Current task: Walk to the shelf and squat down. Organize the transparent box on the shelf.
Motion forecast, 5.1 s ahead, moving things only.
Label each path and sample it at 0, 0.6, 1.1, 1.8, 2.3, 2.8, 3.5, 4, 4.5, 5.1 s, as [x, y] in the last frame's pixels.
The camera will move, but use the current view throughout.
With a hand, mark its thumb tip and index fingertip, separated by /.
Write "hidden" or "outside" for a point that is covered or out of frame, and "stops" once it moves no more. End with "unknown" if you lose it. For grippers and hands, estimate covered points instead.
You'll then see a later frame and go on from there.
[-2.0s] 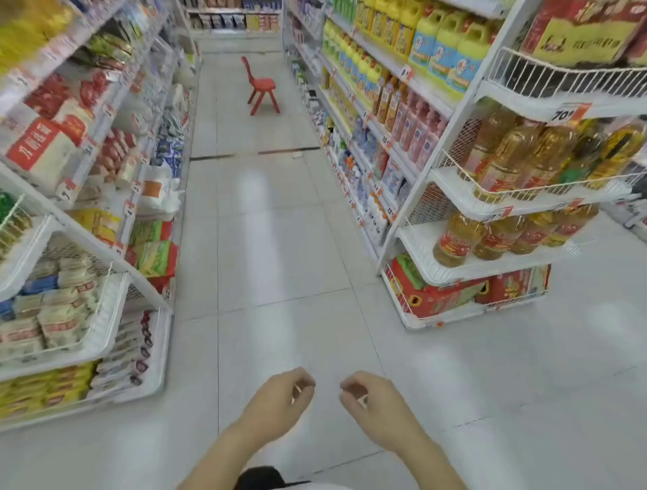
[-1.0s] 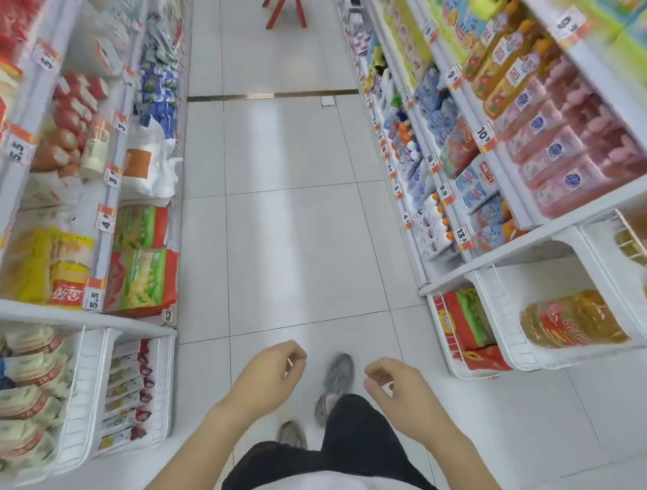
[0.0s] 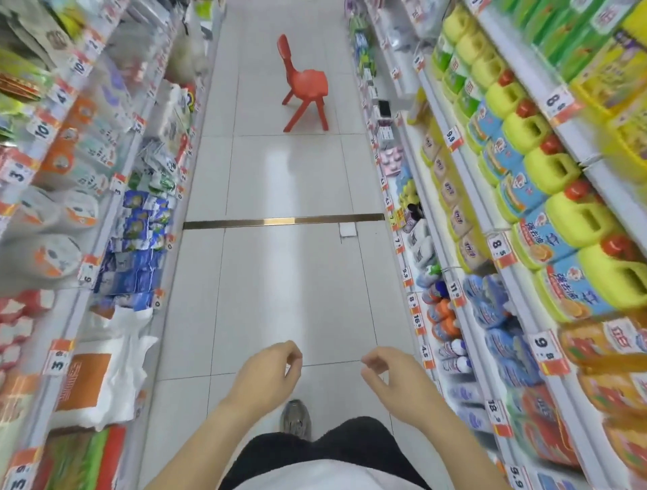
left hand: [297, 359]/[300, 363] [331, 140]/[332, 144] [341, 41]/[342, 43] outside outside outside [379, 18]/[379, 19] [385, 30]/[387, 30] [387, 32]/[396, 29] [395, 10]/[391, 20]
right hand: [365, 370]/[361, 364] [373, 131]/[370, 134] [369, 34]/[368, 35] outside outside outside [384, 22]/[384, 17] [387, 38]/[397, 33] [393, 35]/[403, 30] [396, 37]/[406, 33]

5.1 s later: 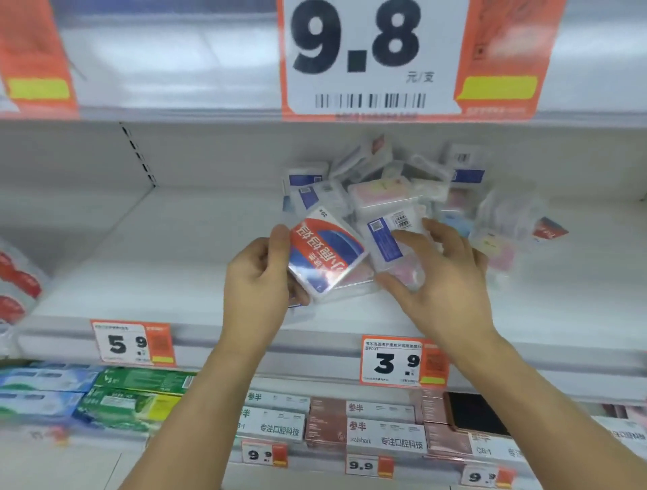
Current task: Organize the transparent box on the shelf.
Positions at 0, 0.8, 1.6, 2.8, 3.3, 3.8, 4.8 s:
red and blue label floss box: [326, 251] [330, 293] [336, 306] hidden hidden hidden hidden
red and blue label floss box: [394, 242] [371, 251] [365, 272] [639, 271] stops
red and blue label floss box: [282, 295] [282, 295] [282, 295] [282, 295] [270, 288] [256, 278] [270, 267]
clear box with pink label: hidden hidden hidden [358, 278] [358, 278] [339, 277] [343, 276]
clear box with blue-green label: hidden hidden [496, 319] [475, 318] [431, 310] stops
left hand: [278, 226]/[293, 264] [325, 311]/[320, 257] [353, 271]/[349, 247] [502, 344]/[481, 289] [360, 274]/[343, 257] [253, 244]/[254, 267] [220, 219]/[262, 238]
right hand: [379, 275]/[397, 234] [365, 294]/[376, 221] [379, 318]/[380, 251] outside [427, 313]/[429, 276] [341, 272]/[338, 246] [327, 201]/[321, 185]

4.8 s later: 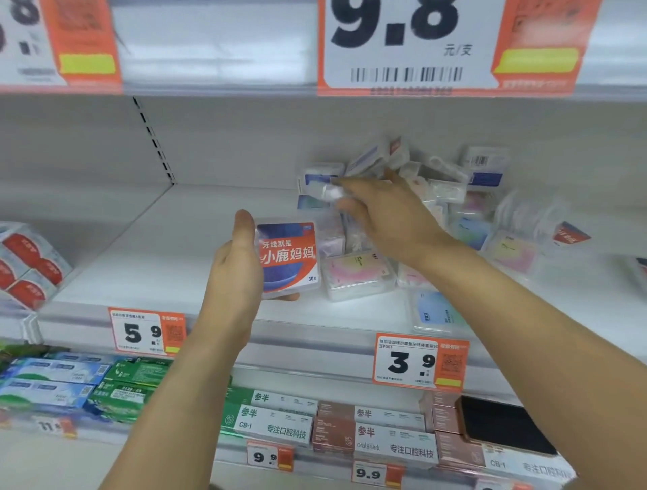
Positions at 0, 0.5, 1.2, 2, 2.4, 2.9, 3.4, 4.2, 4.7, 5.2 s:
red and blue label floss box: [287, 258] [375, 266] outside outside stops
red and blue label floss box: [326, 189] [461, 216] outside outside outside outside outside hidden hidden hidden
red and blue label floss box: [569, 234] [569, 234] [569, 234] [535, 224] [561, 248] outside outside stops
clear wrapped pack of boxes: [529, 215] [529, 215] [529, 215] [509, 195] [495, 235] [508, 241] [519, 243] [281, 231] [219, 246] [183, 251]
clear wrapped pack of boxes: [329, 234] [329, 234] [329, 234] [329, 234] [329, 234] [329, 234] [329, 234] [329, 234] [300, 214] [233, 261]
left hand: [238, 210]/[279, 231] [338, 222]/[374, 242] outside [550, 209]/[511, 168] [518, 262]/[514, 211] [533, 254]/[529, 212] [583, 257]/[537, 220] [248, 201]/[259, 231] [161, 231]/[185, 237] [176, 257]/[162, 226]
right hand: [343, 198]/[337, 183] [513, 203]/[476, 212] outside [536, 248]/[550, 209] [560, 264]/[573, 241] outside [559, 283]/[585, 204] [368, 212]/[365, 192] [292, 220]/[294, 182] [210, 257]/[240, 220]

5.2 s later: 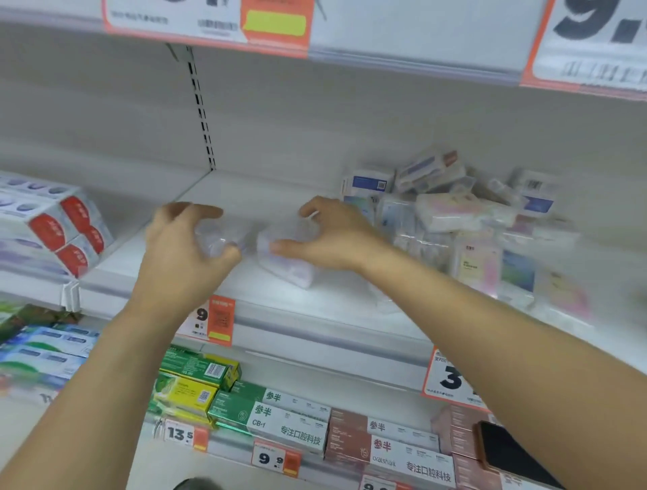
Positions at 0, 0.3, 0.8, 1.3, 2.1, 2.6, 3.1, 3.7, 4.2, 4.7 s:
clear wrapped pack of boxes: [224, 237] [173, 232] [157, 245] stops
clear wrapped pack of boxes: [288, 253] [240, 255] stops
clear wrapped pack of boxes: [414, 237] [414, 237] [414, 237] [419, 234] [410, 232] [405, 226] [363, 197] [413, 229] outside outside
red and blue label floss box: [420, 172] [420, 172] [418, 174] [483, 186] [497, 205] [484, 204] hidden hidden hidden [525, 201]
red and blue label floss box: hidden hidden hidden [437, 185] [437, 185] [437, 185] [428, 186] [471, 219] outside outside
clear box with pink label: [451, 211] [451, 211] [451, 211] [451, 211] [451, 211] [449, 224] [418, 236] stops
left hand: [234, 241]/[222, 208] [197, 222]/[173, 217] [378, 222]/[373, 219] [400, 219]/[394, 235] [409, 234]/[407, 196] [417, 247]/[402, 191] [377, 188]/[343, 164] [438, 206]/[413, 193] outside outside
right hand: [269, 246]/[295, 213] [246, 275]/[248, 220] [408, 195]/[415, 163] [470, 203]/[474, 174] [491, 217]/[508, 196] [462, 216]/[469, 191] [421, 209]/[417, 177] [469, 258]/[488, 221] outside outside

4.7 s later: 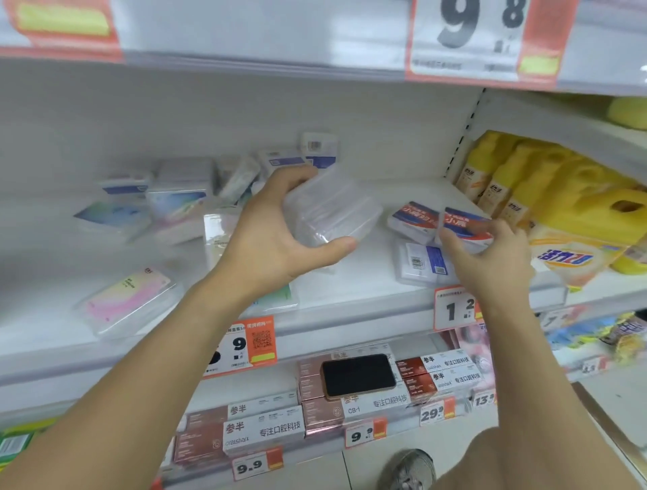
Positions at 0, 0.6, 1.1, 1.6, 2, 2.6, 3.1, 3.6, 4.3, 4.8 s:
clear wrapped pack of boxes: [332, 209] [268, 234] outside outside outside stops
clear wrapped pack of boxes: [185, 174] [185, 174] [185, 174] [185, 174] [185, 174] [185, 174] [185, 174] [192, 171] [177, 148] [147, 186]
red and blue label floss box: [468, 227] [458, 219] stops
clear box with pink label: [128, 300] [128, 300] [128, 300] [128, 300] [128, 300] [154, 278] [189, 271] stops
clear box with pink label: [234, 247] [234, 247] [234, 247] [234, 247] [234, 247] [254, 241] [260, 240] [262, 242] [257, 244] [226, 242]
left hand: [353, 242]/[322, 172] [266, 284]/[275, 190] outside outside [14, 233]/[28, 235] [194, 235]/[170, 229] [181, 208]/[161, 198] [169, 168]/[169, 166] [199, 148]/[161, 116] [143, 180]/[105, 151]
right hand: [442, 227]/[465, 226] [264, 260]/[294, 185] outside outside [155, 204]/[155, 195] [228, 213]/[245, 201] [236, 197]/[263, 174] [231, 206]/[249, 186] [227, 210]/[244, 193] [251, 200]/[240, 189]

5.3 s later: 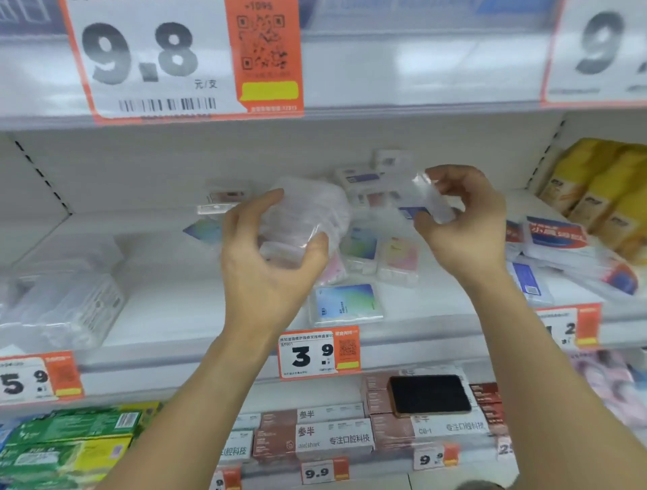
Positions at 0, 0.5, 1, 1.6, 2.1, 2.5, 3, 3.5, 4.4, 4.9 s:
clear wrapped pack of boxes: [303, 219] [414, 237] [392, 239] [233, 247] [115, 266] [115, 259] stops
red and blue label floss box: [361, 179] [361, 179] [361, 179] [361, 179] [361, 179] [361, 179] [361, 179] [356, 181] [391, 236] [353, 248]
red and blue label floss box: [433, 197] [507, 235] [497, 224] [466, 228] [466, 228] [466, 228] [466, 228] [466, 228] [466, 228] hidden
clear box with pink label: [313, 254] [313, 254] [313, 254] [313, 254] [313, 254] [313, 254] [316, 247] [293, 263] [284, 242] [284, 242]
left hand: [320, 234]/[284, 192] [436, 261]/[405, 214] [414, 260]/[383, 213] [253, 315]/[199, 209] [83, 324]/[38, 277] [88, 294]/[70, 262] [311, 264]/[308, 218] [292, 257]/[279, 217] [387, 228]/[366, 206] [353, 241]/[332, 215]
right hand: [423, 213]/[430, 177] [503, 271]/[504, 250] [486, 237]/[488, 211] [207, 279]/[250, 208] [63, 257]/[125, 239] [150, 253]/[143, 242] [328, 272]/[335, 265] [366, 210]/[355, 168] [402, 195]/[387, 220] [400, 182]/[387, 139]

